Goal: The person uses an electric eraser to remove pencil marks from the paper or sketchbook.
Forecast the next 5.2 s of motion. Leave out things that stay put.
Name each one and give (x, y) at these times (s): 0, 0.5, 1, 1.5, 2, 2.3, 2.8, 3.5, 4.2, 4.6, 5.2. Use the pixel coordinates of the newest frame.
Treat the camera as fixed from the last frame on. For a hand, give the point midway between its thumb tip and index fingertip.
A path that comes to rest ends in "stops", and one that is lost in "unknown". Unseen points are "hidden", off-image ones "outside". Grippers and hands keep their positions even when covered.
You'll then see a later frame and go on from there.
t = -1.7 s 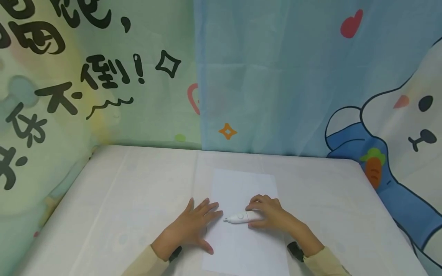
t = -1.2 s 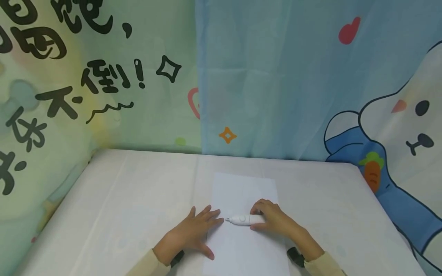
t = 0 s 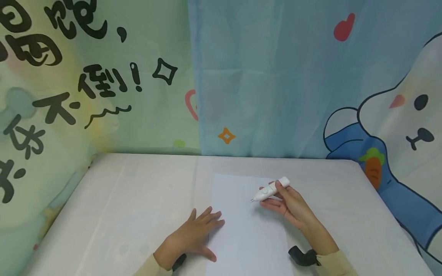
white electric eraser: (271, 189) (270, 183) (267, 173) (263, 173) stops
right hand: (283, 181) (276, 180) (274, 170) (271, 170) stops

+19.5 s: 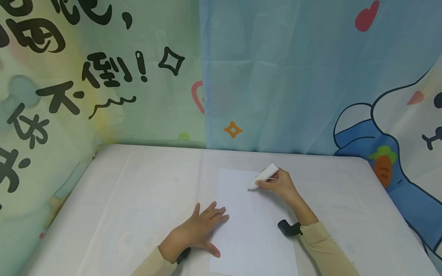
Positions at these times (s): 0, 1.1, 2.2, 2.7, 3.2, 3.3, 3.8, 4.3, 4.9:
white electric eraser: (264, 176) (264, 177) (264, 175) (265, 174) (266, 172) (266, 173) (266, 170) stops

